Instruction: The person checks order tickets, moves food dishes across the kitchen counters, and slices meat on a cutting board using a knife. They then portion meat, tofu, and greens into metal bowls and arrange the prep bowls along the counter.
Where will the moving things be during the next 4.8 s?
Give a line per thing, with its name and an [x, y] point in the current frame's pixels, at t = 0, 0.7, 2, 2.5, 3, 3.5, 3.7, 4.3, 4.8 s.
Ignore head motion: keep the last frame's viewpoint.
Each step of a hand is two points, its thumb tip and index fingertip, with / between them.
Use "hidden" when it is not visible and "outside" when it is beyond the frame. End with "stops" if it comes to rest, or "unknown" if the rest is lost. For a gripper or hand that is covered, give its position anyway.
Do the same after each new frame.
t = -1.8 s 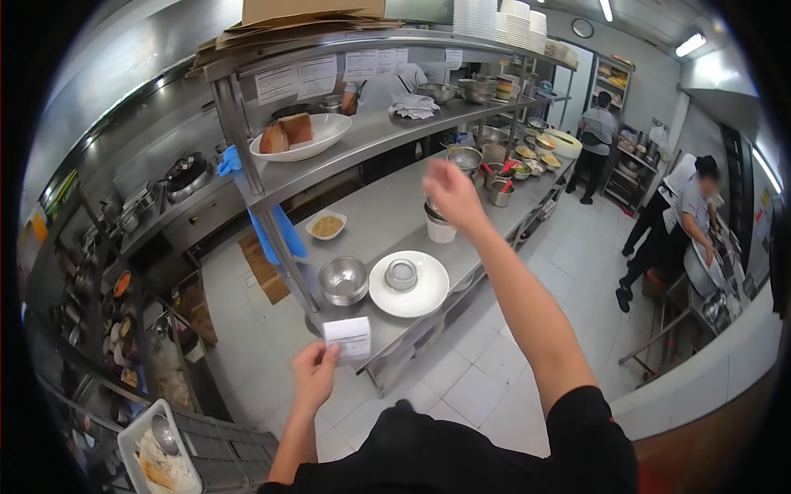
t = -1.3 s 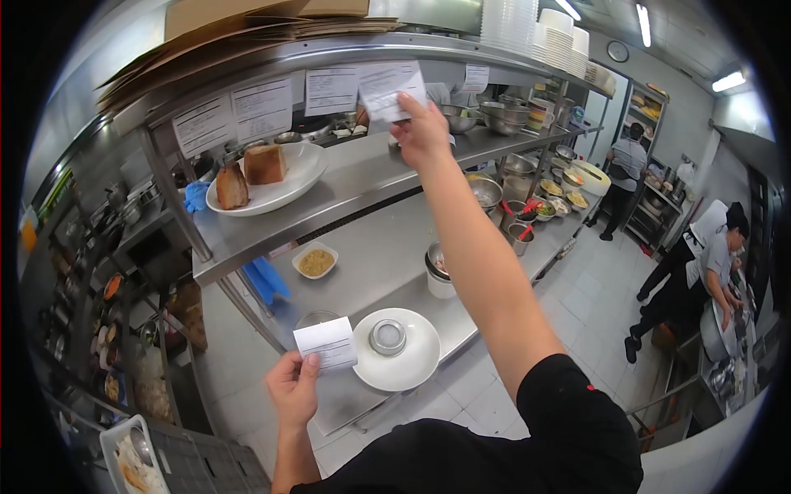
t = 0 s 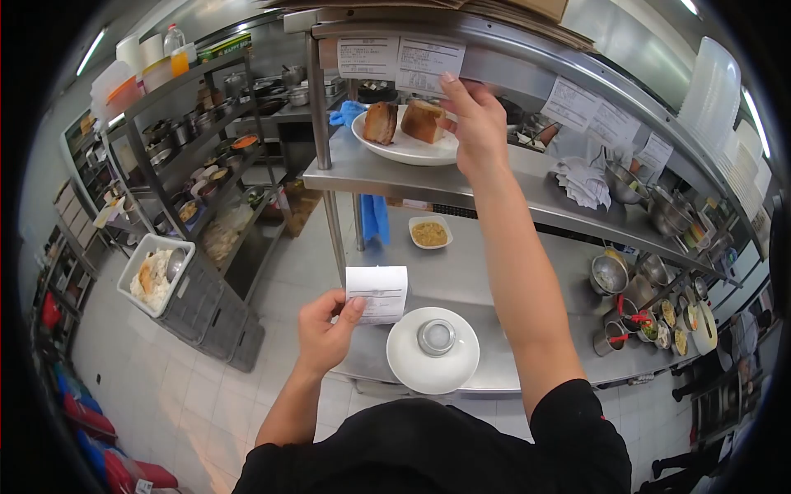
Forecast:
white order ticket: [376, 295] [312, 243] [423, 69] hidden hidden hidden hidden hidden hidden
white order ticket: [429, 65] [522, 92] [522, 92] hidden hidden hidden hidden hidden hidden
steel bowl of diced red meat: [535, 311] [535, 311] [535, 311] [536, 314] [562, 291] [576, 275] stops
small white tub: [515, 331] [515, 331] [515, 331] [526, 339] [548, 313] [559, 296] stops
left hand: [360, 298]/[362, 297] [299, 251]/[302, 255] [491, 255]/[487, 243] [543, 315]/[523, 317] [576, 297]/[558, 298] [625, 363]/[623, 365] [653, 372]/[652, 369] [661, 339]/[658, 347] [658, 353]/[655, 356]
right hand: [447, 75]/[447, 76] [407, 73]/[413, 80] [521, 400]/[514, 401] [587, 433]/[581, 433] [611, 401]/[606, 401] [638, 384]/[633, 385] [658, 374]/[653, 376] [685, 348]/[679, 351] [685, 358]/[681, 361]

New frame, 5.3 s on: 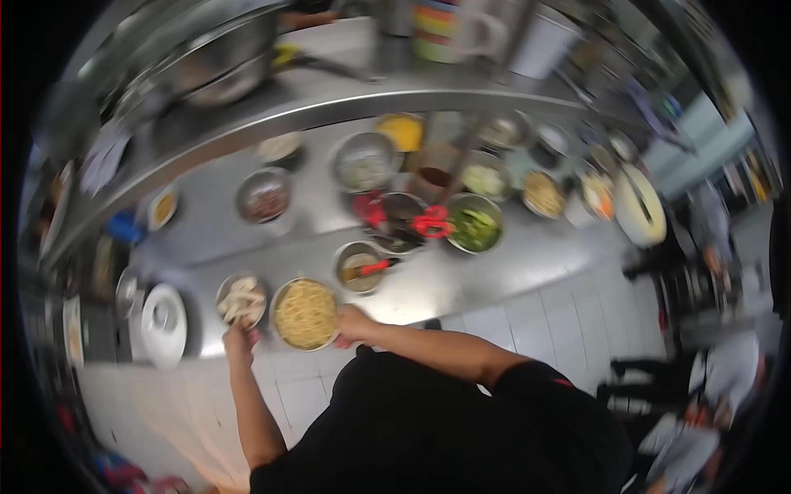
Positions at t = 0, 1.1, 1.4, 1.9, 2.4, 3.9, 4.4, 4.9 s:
steel bowl of pale slices: [242, 301] [241, 264] stops
steel bowl of thin noodles: [307, 314] [298, 265] stops
steel bowl of thick noodles: [543, 194] [543, 194] [539, 194] [507, 259] [249, 371] [217, 304] stops
steel bowl of cabbage and carrots: [597, 193] [600, 203] [596, 235] [579, 267] [330, 349] [243, 297] stops
left hand: [243, 315]/[248, 315] [545, 221]/[543, 224] [539, 205]/[539, 200] [487, 275]/[487, 257] [247, 398]/[245, 383] [209, 342]/[214, 343] [212, 340]/[220, 344] [204, 328]/[206, 328]
right hand: [327, 314]/[328, 326] [604, 218]/[599, 222] [600, 245]/[595, 247] [587, 279]/[583, 280] [358, 350]/[356, 353] unknown

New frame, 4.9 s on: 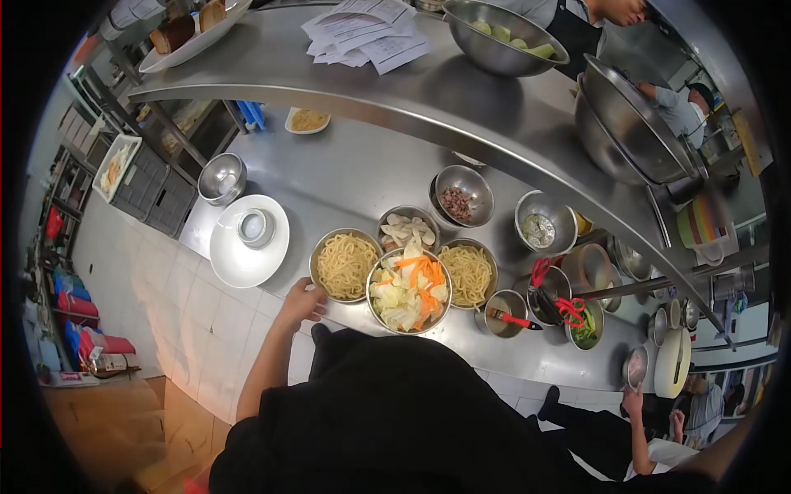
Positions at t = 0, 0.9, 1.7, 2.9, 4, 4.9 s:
white paper soup tub: hidden [340, 272] [350, 197] [722, 420] [432, 340] [349, 200]
left hand: [325, 286]/[316, 280] [292, 248]/[307, 233] [304, 194]/[311, 185] [387, 368]/[386, 351] [338, 357]/[330, 299] [223, 163]/[203, 161]

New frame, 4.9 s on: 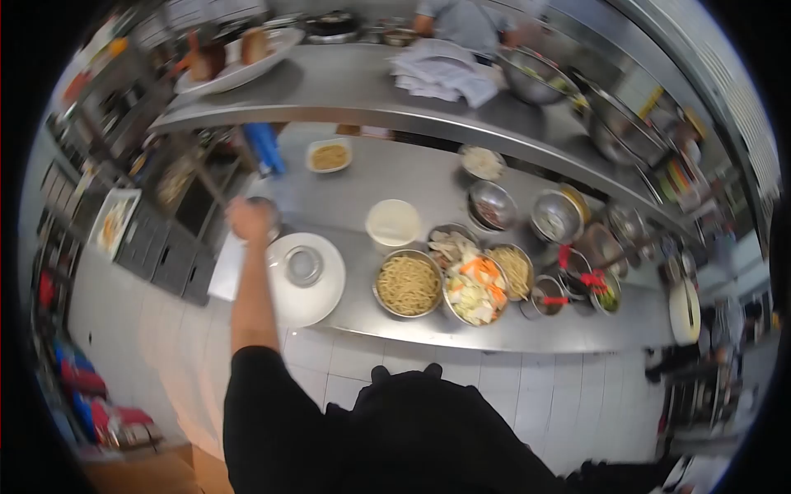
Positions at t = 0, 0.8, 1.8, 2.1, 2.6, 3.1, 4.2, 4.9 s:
small steel bowl: [261, 219] [245, 213] [248, 214] [253, 215] [223, 203] [196, 382] [177, 218] [176, 206]
left hand: [265, 201]/[242, 199] [221, 208]/[217, 203] [227, 218]/[221, 221] [229, 220]/[224, 226] [211, 229]/[205, 228] [190, 385]/[189, 384] [160, 208]/[162, 211] [161, 198]/[162, 203]
right hand: [508, 447]/[511, 437] [498, 424]/[498, 422] [500, 401]/[500, 402] [500, 407]/[500, 410] [495, 399]/[495, 398] [257, 349]/[260, 347] [160, 166]/[162, 165] [166, 179]/[168, 177]

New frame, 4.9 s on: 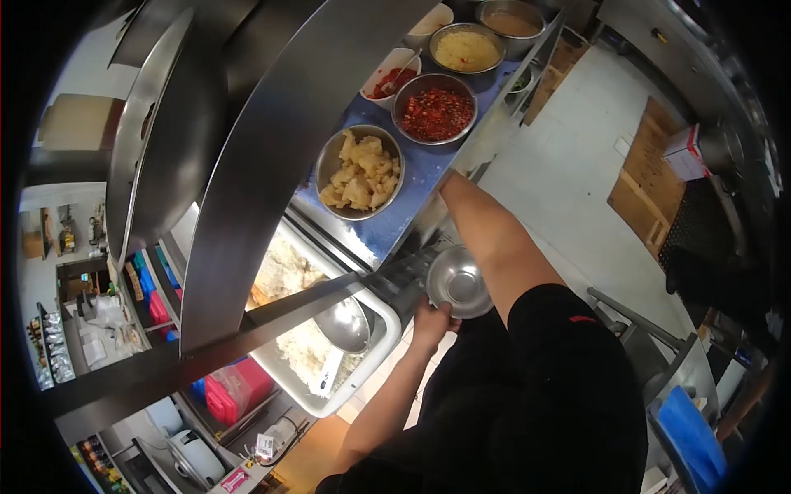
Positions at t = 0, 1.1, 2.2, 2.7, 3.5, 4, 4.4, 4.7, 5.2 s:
small steel bowl: [461, 282] [471, 253] [453, 303] [426, 269] [441, 294] [439, 283] [434, 292] [432, 324] [479, 410]
handful of pale battered food pieces: hidden [475, 229] [452, 299] [425, 266] [435, 296] [441, 286] [436, 295] [439, 307] [478, 410]
handful of golden fried pieces: hidden hidden hidden [371, 208] [443, 270] [430, 251] [426, 261] [438, 276] [482, 389]
left hand: [447, 301]/[438, 292] [455, 266]/[451, 249] [422, 330]/[419, 305] [403, 297]/[400, 280] [422, 325]/[413, 302] [423, 317]/[414, 294] [417, 325]/[411, 301] [413, 333]/[411, 304] [443, 412]/[458, 392]
right hand: [419, 172]/[421, 163] [478, 226]/[479, 207] [342, 157]/[331, 135] [376, 221]/[356, 196] [351, 255]/[347, 253] [349, 199]/[351, 185] [326, 155]/[323, 140] [454, 317]/[432, 291] [513, 441]/[516, 435]

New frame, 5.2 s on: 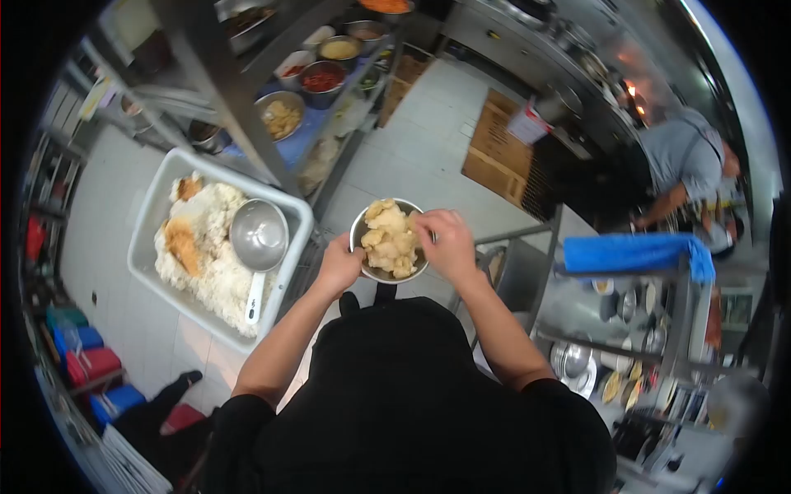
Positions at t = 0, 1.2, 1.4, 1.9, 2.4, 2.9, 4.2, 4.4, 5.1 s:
small steel bowl: [391, 241] [470, 392] [419, 347] [392, 331] [388, 327] [424, 300] [595, 457] [608, 452] [655, 405]
small steel bowl: [571, 359] [571, 359] [571, 359] hidden hidden hidden [579, 354] [571, 350] [635, 400]
handful of pale battered food pieces: [389, 241] [471, 391] [420, 346] [392, 330] [388, 327] [424, 300] [595, 457] [608, 452] [655, 405]
left hand: [362, 249]/[368, 235] [457, 387]/[465, 378] [403, 342]/[409, 332] [384, 326]/[384, 322] [381, 322]/[378, 319] [405, 301]/[405, 296] [576, 364]/[572, 354] [572, 353]/[568, 348] [630, 414]/[628, 410]
right hand: [423, 223]/[421, 212] [517, 402]/[516, 393] [466, 361]/[467, 355] [437, 312]/[441, 312] [434, 309]/[437, 310] [435, 318]/[438, 306] [592, 466]/[589, 463] [606, 458]/[603, 456] [654, 409]/[652, 407]

